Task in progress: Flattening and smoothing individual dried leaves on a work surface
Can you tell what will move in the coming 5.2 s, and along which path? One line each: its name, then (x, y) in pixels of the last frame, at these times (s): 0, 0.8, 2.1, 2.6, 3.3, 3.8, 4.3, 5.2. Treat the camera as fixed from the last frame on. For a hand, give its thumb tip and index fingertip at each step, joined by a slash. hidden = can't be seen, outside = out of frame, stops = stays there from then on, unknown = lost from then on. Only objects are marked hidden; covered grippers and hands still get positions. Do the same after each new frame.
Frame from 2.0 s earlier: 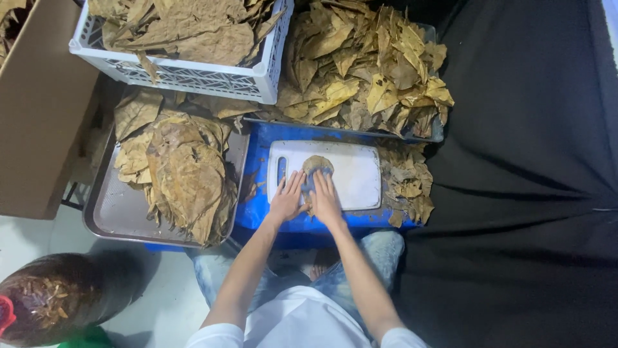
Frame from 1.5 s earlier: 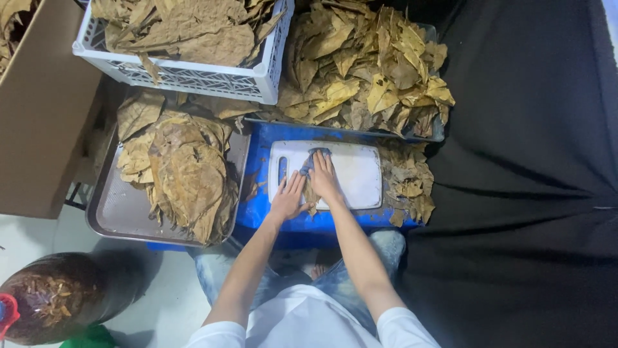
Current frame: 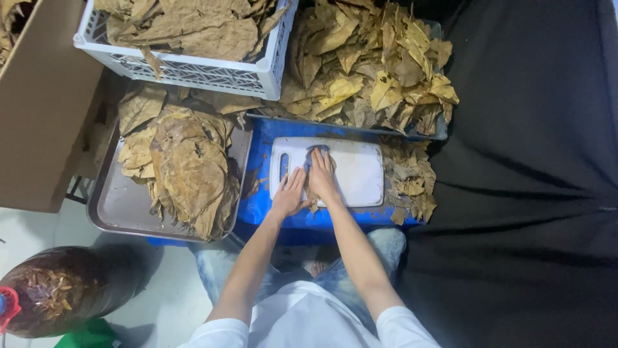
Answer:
small blue cloth: (317, 157) (317, 170) (332, 159) (327, 162) (318, 175) (335, 175) (334, 163) (329, 166)
right hand: (312, 169)/(312, 153) (311, 183)/(310, 165) (323, 165)/(326, 148) (319, 170)/(320, 152) (315, 199)/(310, 165) (328, 182)/(334, 165) (328, 173)/(329, 155) (320, 173)/(325, 156)

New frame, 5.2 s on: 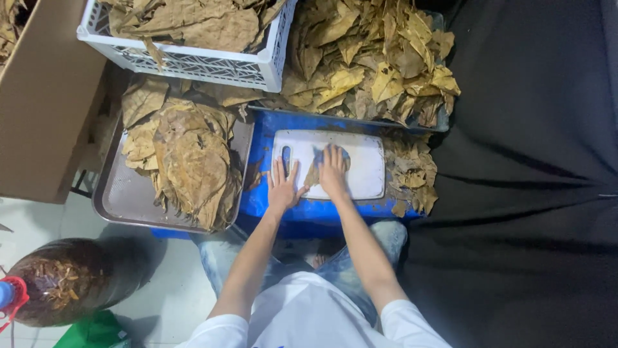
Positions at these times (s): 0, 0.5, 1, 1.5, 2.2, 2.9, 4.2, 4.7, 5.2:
small blue cloth: (329, 158) (336, 154) (310, 172) (325, 160) (338, 158) (337, 157) (337, 151) (327, 158) (307, 171)
right hand: (319, 164)/(325, 147) (327, 161)/(332, 143) (308, 183)/(302, 166) (318, 167)/(316, 150) (330, 167)/(332, 150) (328, 170)/(328, 152) (331, 158)/(335, 146) (324, 168)/(324, 150) (300, 187)/(296, 170)

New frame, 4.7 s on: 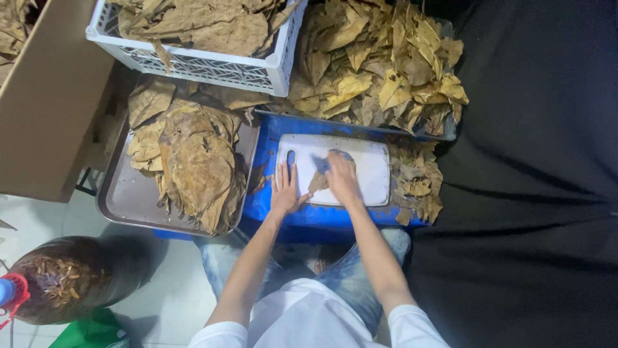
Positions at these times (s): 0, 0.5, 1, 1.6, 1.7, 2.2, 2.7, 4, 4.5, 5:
small blue cloth: (330, 162) (310, 175) (325, 161) (339, 154) (334, 159) (343, 155) (316, 172) (314, 180) (345, 163) (345, 157)
right hand: (326, 171)/(327, 154) (302, 191)/(299, 173) (317, 170)/(320, 152) (330, 163)/(327, 150) (323, 169)/(321, 155) (335, 165)/(335, 149) (314, 183)/(308, 168) (310, 195)/(303, 181) (336, 174)/(338, 160) (341, 165)/(341, 154)

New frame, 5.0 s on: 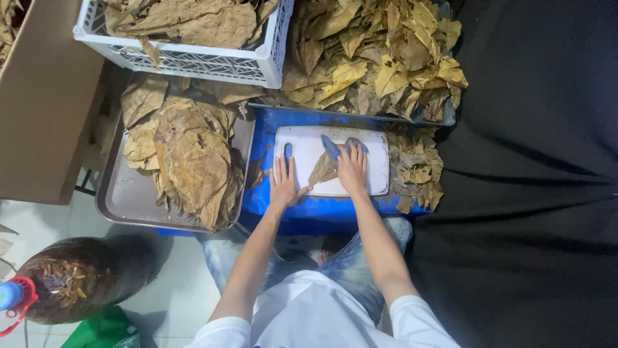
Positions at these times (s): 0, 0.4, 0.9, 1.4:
small blue cloth: (343, 149) (310, 172) (336, 149) (340, 142)
right hand: (338, 157)/(339, 146) (308, 185)/(296, 170) (331, 161)/(329, 145) (335, 154)/(335, 139)

